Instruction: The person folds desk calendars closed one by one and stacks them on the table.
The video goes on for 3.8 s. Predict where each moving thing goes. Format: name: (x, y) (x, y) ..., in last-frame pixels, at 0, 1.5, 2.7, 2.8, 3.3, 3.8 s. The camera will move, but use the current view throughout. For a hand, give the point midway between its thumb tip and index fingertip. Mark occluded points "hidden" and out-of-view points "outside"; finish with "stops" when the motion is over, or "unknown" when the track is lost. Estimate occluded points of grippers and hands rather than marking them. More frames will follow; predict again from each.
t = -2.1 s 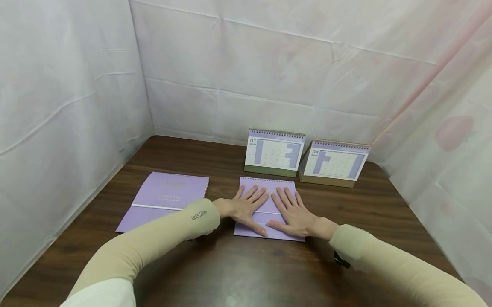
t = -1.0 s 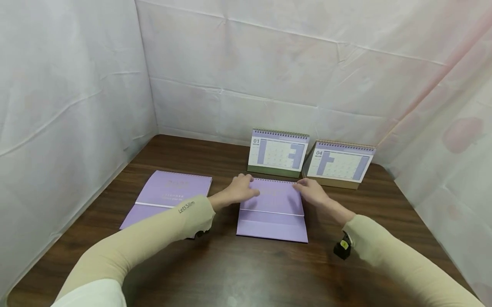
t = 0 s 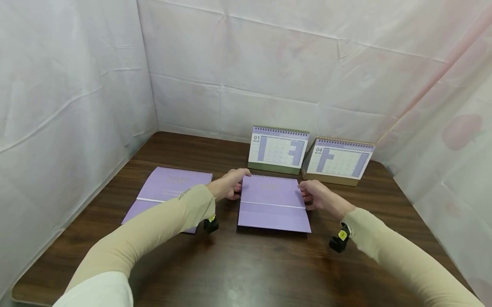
purple desk calendar: (273, 202) (217, 192) (171, 192) (170, 192) (170, 195) (170, 198)
left hand: (243, 175) (188, 165) (148, 165) (146, 165) (145, 169) unknown
right hand: (300, 190) (249, 178) (207, 178) stops

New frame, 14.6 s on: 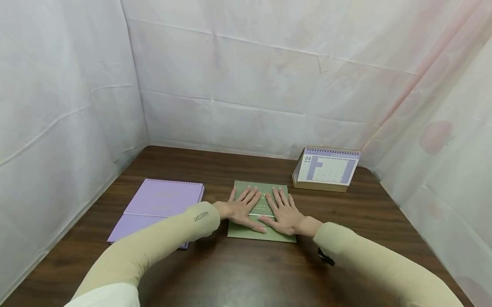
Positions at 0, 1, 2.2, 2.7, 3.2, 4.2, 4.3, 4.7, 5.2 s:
green desk calendar: (261, 211) (262, 211) (262, 211) (261, 211) (261, 208) (231, 201) (229, 200) (211, 200) (191, 201)
left hand: (262, 212) (261, 211) (256, 195) (235, 184) (233, 183) (205, 173) (203, 172) (184, 173) (166, 173)

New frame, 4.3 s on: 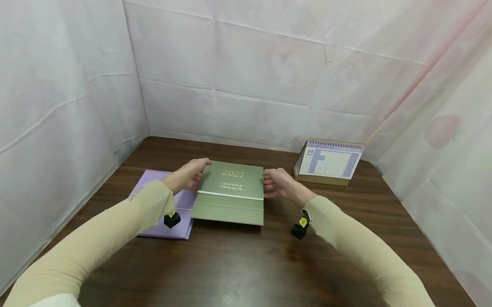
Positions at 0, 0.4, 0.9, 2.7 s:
green desk calendar: (230, 192) (212, 192) (192, 193) (161, 201)
left hand: (204, 164) (185, 164) (166, 165) (157, 160)
right hand: (262, 178) (244, 178) (226, 178) (213, 174)

